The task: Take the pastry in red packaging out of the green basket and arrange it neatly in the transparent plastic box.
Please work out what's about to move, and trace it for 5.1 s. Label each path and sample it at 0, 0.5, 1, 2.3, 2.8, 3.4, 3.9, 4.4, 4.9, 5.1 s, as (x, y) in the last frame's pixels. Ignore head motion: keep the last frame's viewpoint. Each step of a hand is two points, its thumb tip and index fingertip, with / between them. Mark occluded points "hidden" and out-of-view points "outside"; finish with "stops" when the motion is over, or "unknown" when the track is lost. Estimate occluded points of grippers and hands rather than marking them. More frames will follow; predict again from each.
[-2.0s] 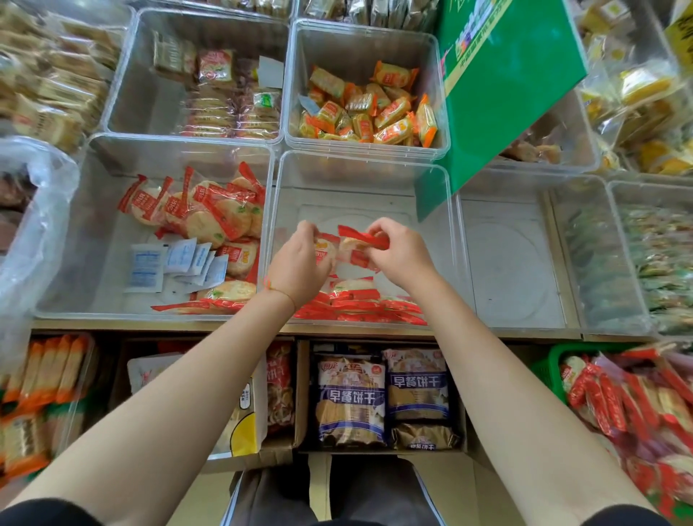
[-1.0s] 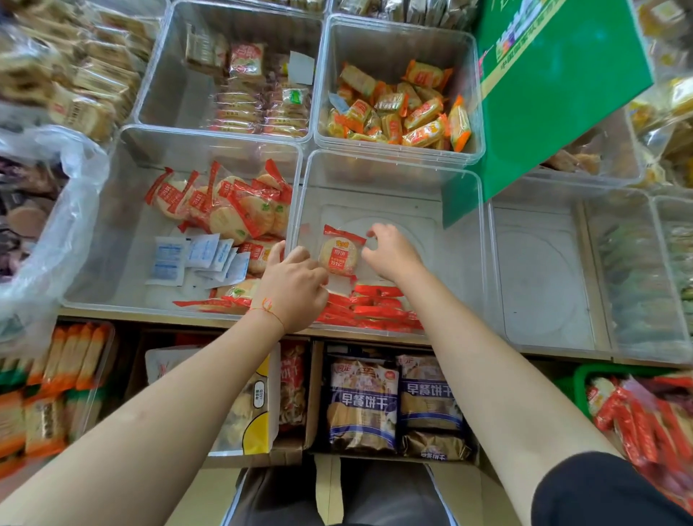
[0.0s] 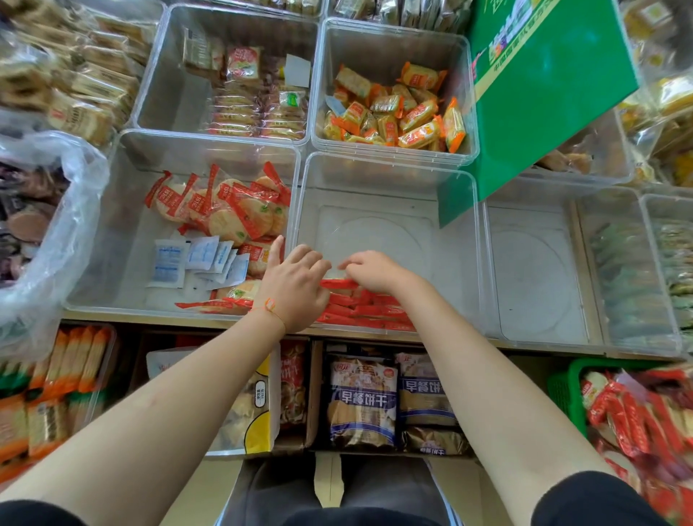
round pastry in red wrapper: (339, 285) (365, 297) (364, 293) hidden hidden hidden hidden hidden hidden hidden
left hand: (323, 285)/(326, 269) (360, 281)/(356, 277) (346, 276)/(338, 280) (592, 423)/(598, 431) outside outside outside outside (690, 495)/outside outside
right hand: (351, 268)/(341, 273) (373, 277)/(372, 287) (369, 276)/(369, 282) (626, 425)/(611, 420) outside outside outside outside (684, 525)/(690, 507) outside

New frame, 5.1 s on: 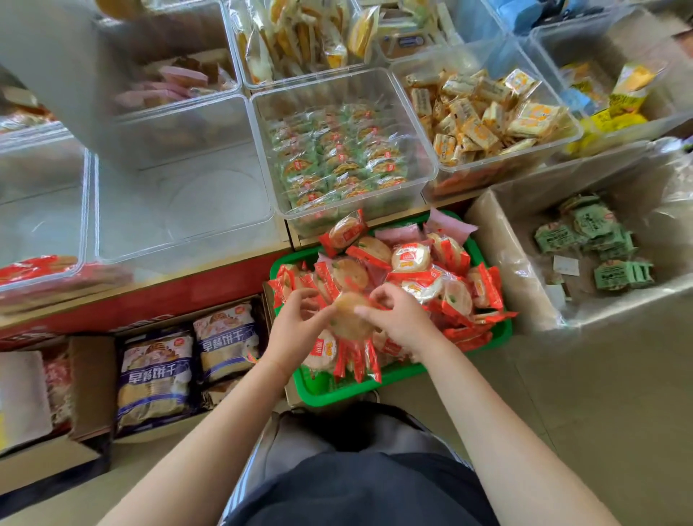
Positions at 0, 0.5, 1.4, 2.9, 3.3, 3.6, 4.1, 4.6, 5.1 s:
round pastry in red wrapper: (351, 317) (357, 285) (315, 281) (304, 295) (268, 282) (132, 268) outside outside outside
round pastry in red wrapper: hidden hidden hidden (359, 263) (342, 267) (200, 257) (1, 275) (20, 232) (65, 263)
left hand: (333, 305)/(324, 296) (329, 273)/(329, 281) (281, 270)/(286, 275) (272, 289)/(280, 288) (262, 287)/(267, 269) (173, 277)/(178, 276) outside outside outside
right hand: (354, 308)/(365, 302) (365, 287)/(369, 274) (372, 289)/(369, 275) (366, 266)/(370, 269) (348, 272)/(345, 266) (196, 262)/(190, 249) outside/(14, 273) (33, 232)/(31, 224) (67, 251)/(73, 245)

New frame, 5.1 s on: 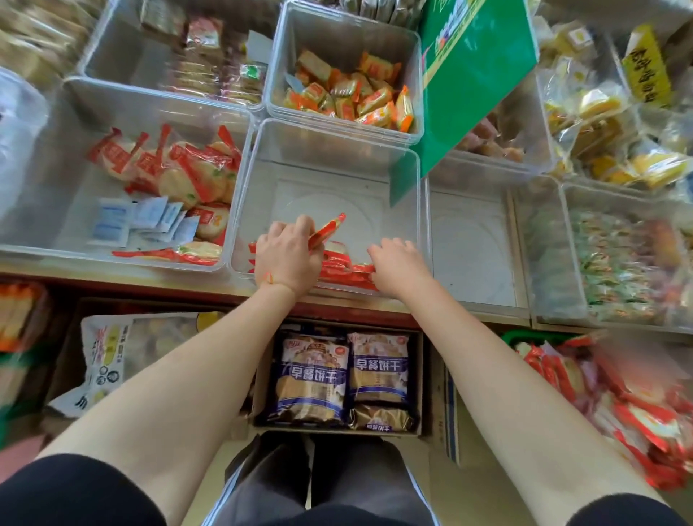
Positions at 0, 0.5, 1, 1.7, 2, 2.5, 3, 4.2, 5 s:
round pastry in red wrapper: (325, 231) (327, 230) (331, 246) (321, 238) hidden hidden hidden hidden hidden
round pastry in red wrapper: hidden hidden hidden hidden hidden hidden hidden (584, 390) (600, 393)
left hand: (319, 238)/(309, 236) (326, 235)/(310, 238) (342, 253)/(319, 235) (326, 255)/(308, 239) (327, 256)/(313, 247) (328, 252)/(312, 251) (457, 295)/(456, 287) (579, 395)/(566, 377) (609, 383)/(595, 379)
right hand: (380, 264)/(374, 255) (345, 237)/(351, 231) (380, 240)/(362, 237) (331, 232)/(325, 226) (329, 246)/(333, 261) (349, 238)/(352, 249) (479, 346)/(467, 349) (603, 385)/(593, 367) (636, 402)/(636, 365)

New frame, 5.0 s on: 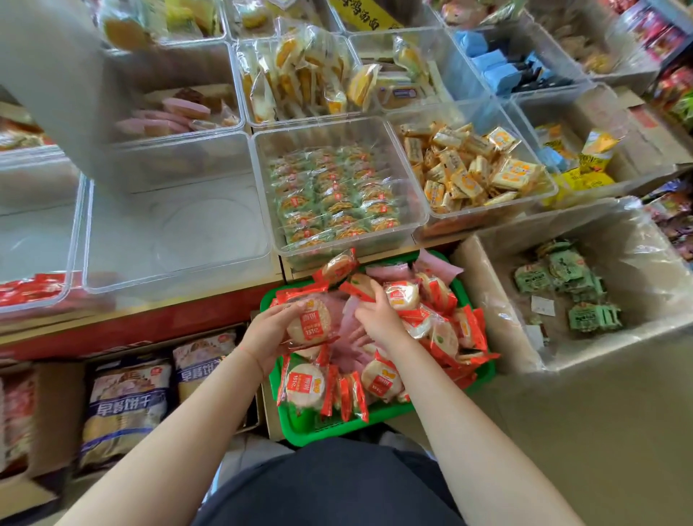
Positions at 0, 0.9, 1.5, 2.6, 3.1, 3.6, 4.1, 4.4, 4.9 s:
round pastry in red wrapper: (310, 319) (294, 325) (89, 348) outside outside outside hidden hidden hidden
round pastry in red wrapper: (362, 287) (367, 299) (149, 335) outside hidden hidden hidden hidden hidden
left hand: (306, 306)/(309, 308) (283, 305)/(288, 312) (87, 351)/(100, 342) outside outside outside outside outside outside/(2, 251)
right hand: (362, 314)/(369, 277) (386, 283)/(377, 288) (150, 321)/(154, 323) outside outside outside outside outside (68, 291)/(66, 296)

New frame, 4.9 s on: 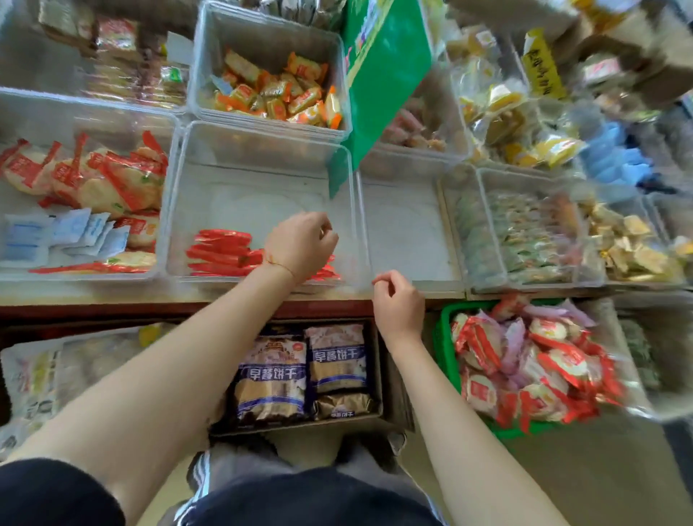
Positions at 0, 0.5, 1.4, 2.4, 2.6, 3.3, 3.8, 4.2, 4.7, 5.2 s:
round pastry in red wrapper: hidden hidden (495, 338) (523, 358) (527, 362) (511, 391) (305, 255) (246, 208) (235, 199) (243, 203)
round pastry in red wrapper: hidden (506, 345) (529, 329) (574, 349) (595, 361) (580, 358) (390, 353) (312, 282) (264, 224) (231, 221)
left hand: (328, 229)/(326, 232) (491, 341)/(480, 326) (494, 340)/(495, 340) (527, 338)/(519, 336) (537, 344)/(524, 339) (517, 382)/(508, 376) (311, 271)/(293, 272) (226, 214)/(222, 209) (213, 212)/(208, 204) (225, 215)/(216, 204)
right hand: (384, 283)/(374, 286) (528, 366)/(521, 356) (513, 339)/(512, 327) (562, 341)/(552, 331) (562, 347)/(555, 336) (541, 341)/(536, 314) (380, 329)/(376, 324) (333, 268)/(337, 265) (285, 232)/(277, 225) (254, 220)/(256, 174)

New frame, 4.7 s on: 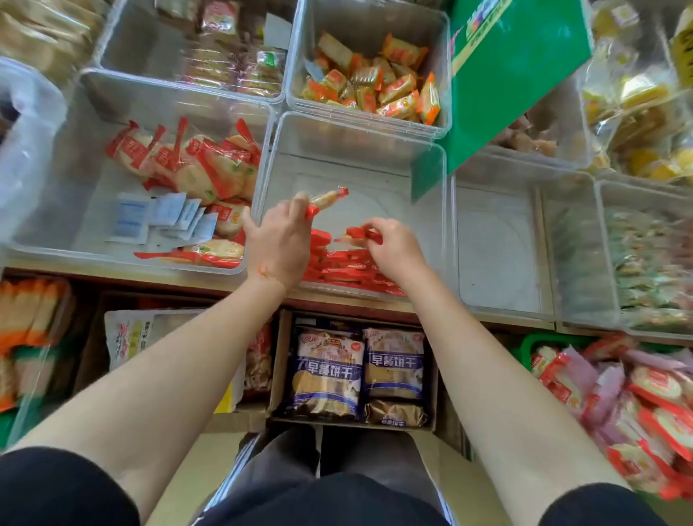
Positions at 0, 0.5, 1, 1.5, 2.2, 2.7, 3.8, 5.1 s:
round pastry in red wrapper: (326, 201) (332, 205) (364, 207) (329, 231) (324, 234) (349, 234) hidden hidden
round pastry in red wrapper: (360, 236) (333, 238) (333, 238) hidden hidden hidden hidden hidden
round pastry in red wrapper: hidden hidden hidden hidden hidden hidden (623, 420) (577, 426)
left hand: (303, 213)/(298, 204) (314, 217)/(305, 203) (329, 227)/(305, 221) (327, 226)/(304, 229) (326, 225)/(303, 220) (324, 221)/(301, 207) (620, 409)/(617, 415) (594, 418)/(579, 408)
right hand: (368, 237)/(360, 229) (340, 224)/(349, 175) (367, 216)/(371, 211) (325, 224)/(326, 230) (331, 218)/(328, 229) (355, 232)/(352, 231) (654, 427)/(679, 403) (576, 422)/(584, 388)

